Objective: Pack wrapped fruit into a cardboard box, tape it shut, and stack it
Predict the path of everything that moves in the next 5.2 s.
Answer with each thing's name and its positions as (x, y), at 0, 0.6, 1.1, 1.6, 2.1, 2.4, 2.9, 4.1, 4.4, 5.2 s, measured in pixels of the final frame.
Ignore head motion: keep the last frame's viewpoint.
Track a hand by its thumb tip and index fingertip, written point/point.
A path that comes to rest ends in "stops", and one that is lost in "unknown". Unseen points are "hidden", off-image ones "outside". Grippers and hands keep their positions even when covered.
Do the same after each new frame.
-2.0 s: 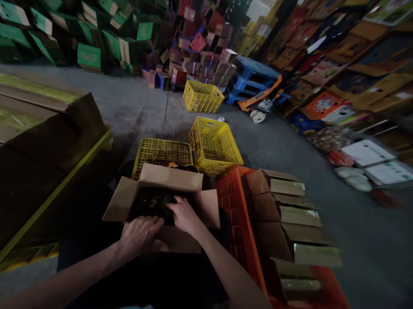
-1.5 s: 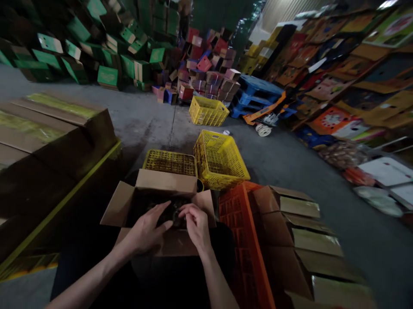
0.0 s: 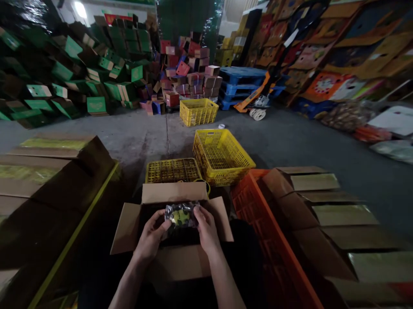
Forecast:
plastic-wrapped green fruit: (181, 217) (178, 217) (182, 216) (180, 217) (177, 218) (176, 219) (180, 223) (175, 219) (190, 208) hidden
left hand: (171, 220)/(171, 213) (168, 211)/(170, 213) (165, 211)/(169, 204) (176, 225)/(173, 212) (171, 216)/(170, 205) (163, 210)/(168, 208) (168, 211)/(172, 219) (169, 211)/(170, 206) (162, 210)/(163, 201) (167, 210)/(167, 201)
right hand: (195, 208)/(190, 205) (194, 206)/(193, 217) (191, 206)/(188, 208) (194, 204)/(188, 197) (187, 216)/(182, 209) (188, 210)/(183, 210) (194, 209)/(191, 218) (179, 219)/(175, 208) (190, 212)/(192, 196) (193, 218)/(188, 210)

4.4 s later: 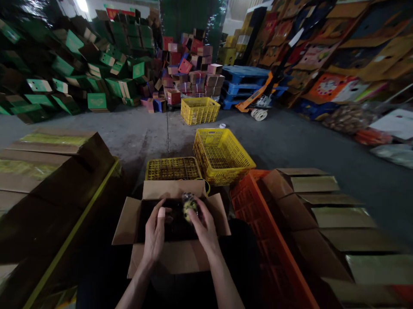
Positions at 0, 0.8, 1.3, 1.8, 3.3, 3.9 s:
plastic-wrapped green fruit: hidden hidden (188, 212) (180, 210) (178, 210) (182, 212)
left hand: (162, 208)/(163, 199) (167, 209)/(167, 199) (168, 209)/(170, 199) (170, 211)/(170, 203) (168, 208)/(170, 204) (172, 211)/(170, 207)
right hand: (190, 211)/(192, 195) (192, 217)/(188, 209) (190, 220)/(189, 202) (187, 213)/(189, 199) (187, 211)/(187, 203) (189, 216)/(189, 206)

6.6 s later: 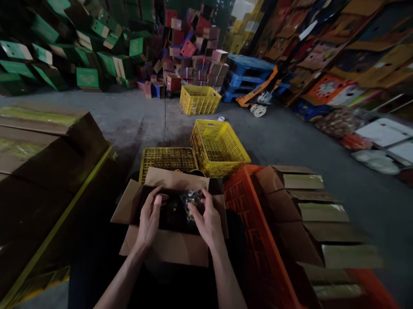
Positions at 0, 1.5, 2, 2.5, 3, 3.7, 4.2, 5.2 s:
left hand: (159, 196)/(160, 186) (177, 207)/(174, 194) (168, 199)/(169, 194) (164, 198)/(166, 199) (164, 198)/(165, 199) (168, 198)/(170, 201) (165, 197)/(167, 200) (173, 207)/(166, 186)
right hand: (191, 204)/(199, 188) (190, 198)/(189, 192) (193, 201)/(190, 196) (197, 199)/(192, 202) (197, 200)/(194, 206) (197, 200)/(192, 204) (188, 202)/(185, 197) (188, 204)/(193, 189)

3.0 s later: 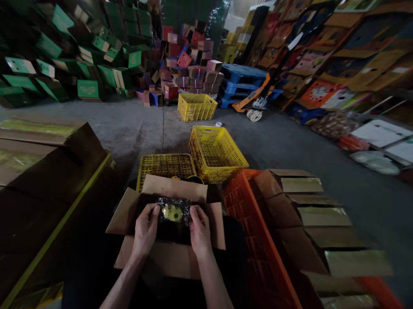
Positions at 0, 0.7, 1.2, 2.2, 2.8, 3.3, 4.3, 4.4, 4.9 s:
plastic-wrapped green fruit: (174, 212) (174, 213) (172, 212) (173, 208) (184, 208) hidden hidden hidden hidden
left hand: (159, 206)/(161, 207) (163, 205)/(166, 209) (161, 205)/(163, 208) (168, 214)/(162, 193) (162, 206)/(157, 191) (155, 204)/(157, 192) (174, 221)/(174, 206) (174, 220)/(170, 203) (165, 209)/(164, 212)
right hand: (193, 207)/(190, 213) (193, 207)/(188, 211) (184, 209)/(181, 204) (184, 212)/(189, 196) (187, 215)/(188, 210) (177, 213)/(170, 207) (183, 210)/(184, 204) (185, 210)/(186, 208) (194, 206)/(193, 209)

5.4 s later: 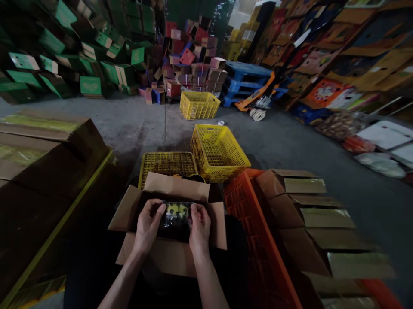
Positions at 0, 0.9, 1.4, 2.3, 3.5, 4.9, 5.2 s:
left hand: (163, 204)/(162, 200) (164, 205)/(164, 210) (163, 206)/(164, 195) (127, 207)/(132, 194) (160, 203)/(166, 197) (167, 205)/(168, 204) (166, 205)/(168, 203)
right hand: (194, 204)/(191, 208) (187, 207)/(186, 207) (187, 209)/(185, 211) (168, 218)/(167, 204) (190, 207)/(189, 197) (194, 203)/(191, 204) (196, 204)/(194, 205)

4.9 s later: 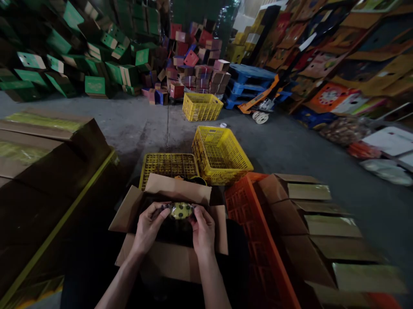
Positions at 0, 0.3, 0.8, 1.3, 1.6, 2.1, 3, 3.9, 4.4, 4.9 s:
plastic-wrapped green fruit: hidden hidden hidden hidden hidden hidden (170, 202) (176, 203) (174, 210) (175, 210)
left hand: (169, 209)/(169, 207) (167, 208)/(169, 206) (177, 213)/(178, 205) (174, 218)/(171, 203) (166, 212)/(165, 197) (167, 219)/(169, 213) (162, 206)/(160, 192) (171, 208)/(163, 194) (161, 205)/(162, 208) (167, 206)/(170, 206)
right hand: (196, 207)/(193, 208) (198, 208)/(195, 209) (199, 213)/(197, 216) (188, 212)/(192, 197) (182, 214)/(183, 210) (160, 213)/(159, 209) (177, 208)/(181, 205) (194, 200)/(188, 201) (187, 202)/(181, 200) (191, 201)/(186, 198)

